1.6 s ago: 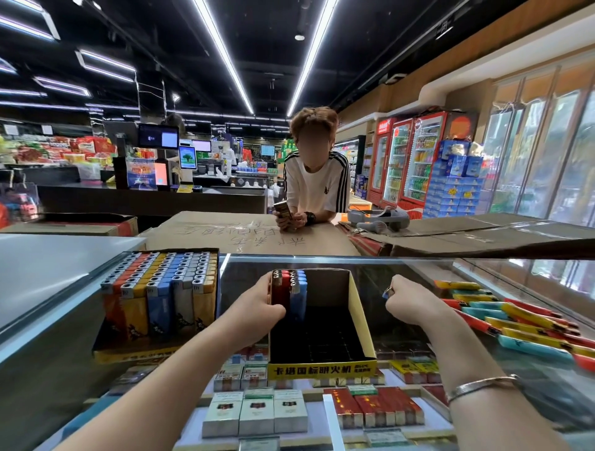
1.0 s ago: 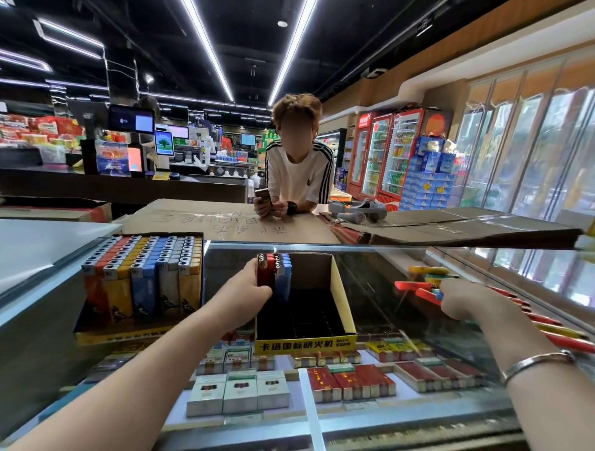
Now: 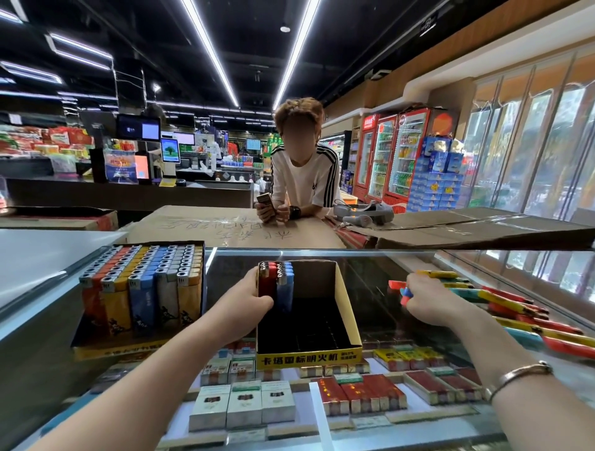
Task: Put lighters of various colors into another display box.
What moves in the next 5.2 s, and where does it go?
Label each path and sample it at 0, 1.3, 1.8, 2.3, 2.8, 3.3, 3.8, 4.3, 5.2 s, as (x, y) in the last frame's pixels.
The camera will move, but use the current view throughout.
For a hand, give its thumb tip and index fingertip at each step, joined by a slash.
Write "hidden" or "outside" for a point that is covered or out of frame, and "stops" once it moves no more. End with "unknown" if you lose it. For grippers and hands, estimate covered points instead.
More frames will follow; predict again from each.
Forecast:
blue lighter: (406, 293) (345, 277) (345, 269) (353, 257) (352, 258) (362, 257) (336, 271) (361, 269) (344, 266)
yellow lighter: hidden (305, 262) (301, 259) (305, 272) (302, 273) stops
red lighter: (404, 299) (336, 262) (335, 263) (345, 257) (344, 257) (356, 248) (323, 257) (304, 257) (270, 279)
left hand: (270, 300)/(273, 267) (294, 283)/(300, 251) (300, 256)/(298, 242) (326, 268)/(304, 258) (319, 259)/(307, 254) (303, 260)/(304, 261) (328, 276)/(324, 258) (295, 253)/(298, 250) (281, 285)/(270, 268)
right hand: (402, 296)/(402, 286) (312, 236)/(321, 243) (309, 241)/(316, 248) (329, 257)/(334, 254) (328, 257)/(337, 252) (338, 237)/(344, 244) (324, 226)/(317, 245) (342, 231)/(343, 247) (327, 267)/(324, 260)

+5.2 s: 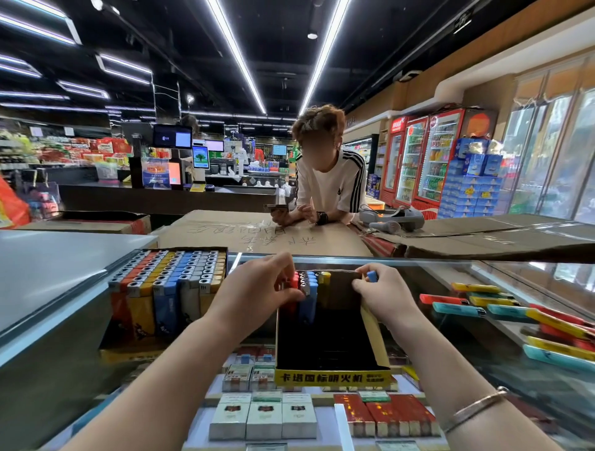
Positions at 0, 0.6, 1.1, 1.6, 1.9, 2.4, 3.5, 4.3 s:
blue lighter: (371, 277) (396, 263) (352, 282) (322, 303) (309, 286) (306, 302) (318, 305) (318, 305)
left hand: (304, 295)/(293, 277) (300, 281)/(292, 260) (349, 313)/(346, 269) (342, 287)/(348, 271) (322, 281)/(318, 259) (312, 296)/(309, 288) (315, 319)/(327, 275) (321, 314)/(330, 271)
right hand: (353, 278)/(349, 270) (381, 264)/(398, 251) (362, 229)/(336, 251) (324, 244)/(314, 252) (353, 234)/(349, 243) (345, 280)/(342, 271) (404, 278)/(400, 260) (463, 321)/(478, 300)

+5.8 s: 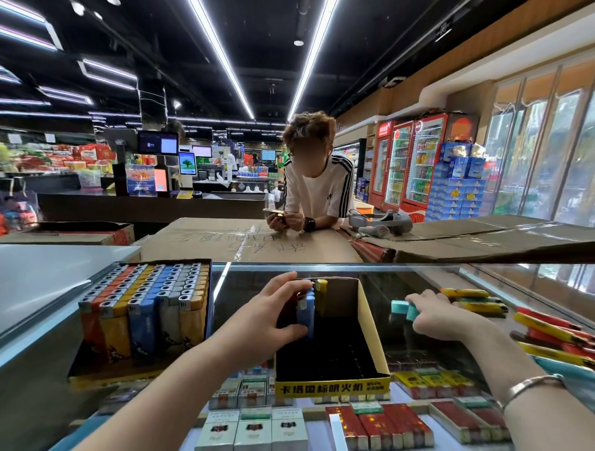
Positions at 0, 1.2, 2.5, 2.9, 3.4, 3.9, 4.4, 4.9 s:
red lighter: hidden (333, 283) (287, 307) (286, 322) stops
teal lighter: (412, 312) (349, 300) (366, 314) (374, 291) (354, 293) (342, 297) (318, 282) (337, 286)
teal lighter: (401, 307) (347, 261) (370, 269) (390, 256) (374, 258) (361, 264) (384, 263) (392, 279)
left hand: (309, 328)/(318, 280) (332, 320)/(334, 272) (300, 315)/(302, 295) (288, 306)/(288, 302) (332, 318)/(328, 273) (331, 321)/(344, 297) (309, 276)/(309, 257) (335, 269)/(341, 255)
right hand: (415, 325)/(405, 299) (324, 262)/(324, 252) (346, 265)/(349, 261) (368, 251)/(371, 254) (356, 241)/(345, 263) (353, 241)/(327, 268) (374, 239)/(361, 256) (371, 259)/(362, 272)

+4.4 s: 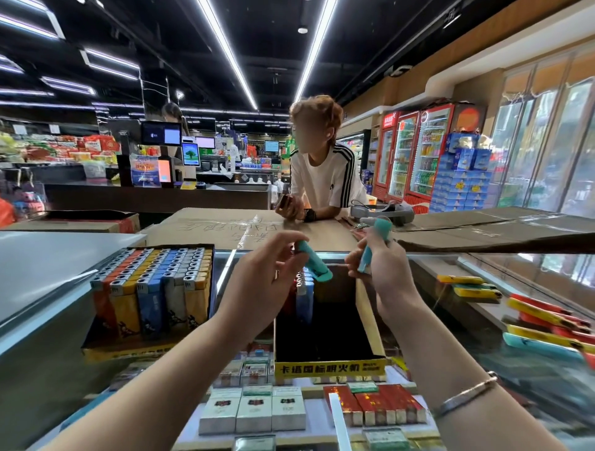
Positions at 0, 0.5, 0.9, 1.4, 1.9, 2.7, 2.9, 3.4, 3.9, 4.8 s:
teal lighter: (313, 261) (338, 269) (340, 282) (339, 282) (339, 289) stops
teal lighter: (375, 243) (379, 259) (380, 258) (379, 260) (377, 261) (348, 249) (333, 249) (336, 277) (347, 283) (344, 296)
left hand: (306, 259)/(307, 241) (332, 253)/(339, 240) (336, 266)/(340, 259) (327, 260)/(339, 260) (333, 261)/(345, 264) (334, 263)/(331, 239) (314, 249)/(313, 231) (327, 260)/(335, 246) (342, 267)/(351, 260) (317, 312)/(306, 251)
right hand: (370, 225)/(357, 242) (368, 245)/(359, 258) (366, 247)/(362, 259) (366, 248)/(362, 259) (364, 249)/(361, 259) (342, 238)/(354, 235) (344, 235)/(349, 240) (354, 272)/(339, 267) (354, 272)/(341, 269) (359, 257)/(350, 260)

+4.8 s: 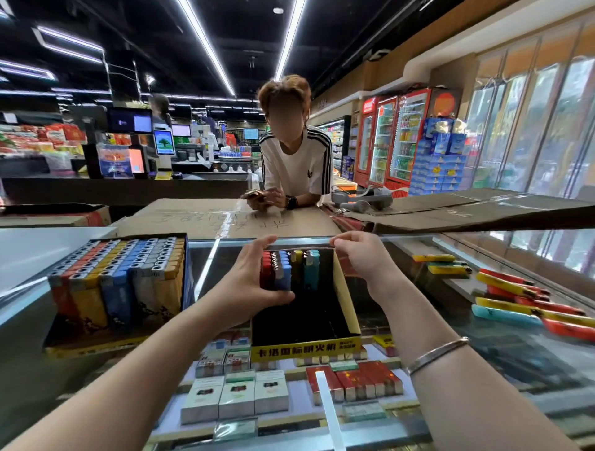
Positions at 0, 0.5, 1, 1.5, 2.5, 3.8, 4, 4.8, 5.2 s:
teal lighter: (505, 316) (505, 316) (505, 316) (433, 300) hidden (320, 252) (316, 250) (306, 247) (306, 273)
yellow lighter: (508, 307) (508, 307) (508, 307) (443, 293) (380, 273) hidden hidden hidden hidden
red lighter: (567, 330) (567, 330) (542, 328) (472, 322) (362, 291) (324, 206) (330, 206) (349, 230) (353, 239)
left hand: (294, 296)/(282, 236) (305, 299)/(295, 242) (302, 298)/(298, 245) (303, 299)/(296, 243) (293, 312)/(299, 244) (308, 285)/(307, 226) (316, 277)/(317, 239) (289, 248)/(296, 216) (311, 253)/(318, 244)
right hand: (336, 239)/(327, 243) (457, 277)/(458, 272) (542, 322)/(550, 303) (487, 326)/(476, 301) (387, 299)/(390, 275) (317, 232)/(324, 224) (316, 230)/(324, 227) (332, 239)/(338, 234) (323, 252)/(327, 245)

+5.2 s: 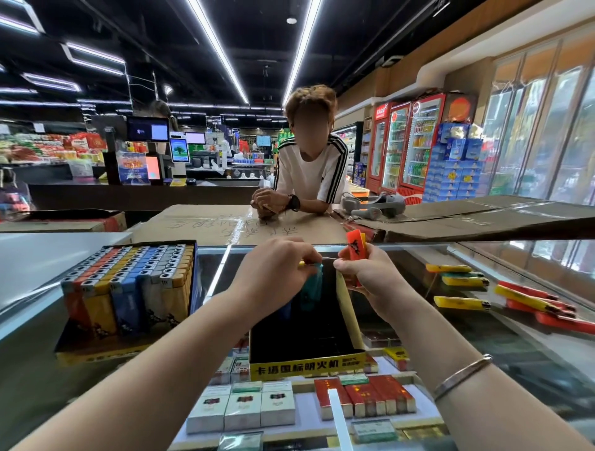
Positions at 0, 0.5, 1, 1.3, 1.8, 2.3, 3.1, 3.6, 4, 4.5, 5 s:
yellow lighter: hidden hidden hidden hidden (335, 240) (304, 248) (287, 247) (299, 269) (301, 278) (300, 278) hidden
red lighter: (357, 252) (355, 251) (355, 251) (356, 250) (368, 230) (343, 237) (342, 253) (342, 253) (341, 253) (361, 237) (329, 254)
left hand: (318, 263)/(325, 253) (323, 263)/(329, 253) (318, 262)/(319, 255) (321, 274)/(329, 258) (293, 276)/(302, 249) (289, 261)/(299, 239) (288, 239)/(287, 218) (303, 256)/(310, 246) (303, 260)/(307, 259) (303, 292)/(306, 253) (299, 278)/(304, 250)
right hand: (332, 261)/(336, 254) (331, 261)/(336, 253) (331, 261)/(335, 254) (332, 259)/(335, 254) (331, 228)/(319, 228) (315, 237)/(312, 240) (325, 264)/(320, 263) (325, 263)/(320, 261) (325, 264)/(319, 261) (346, 215)/(330, 241) (315, 243)/(320, 245)

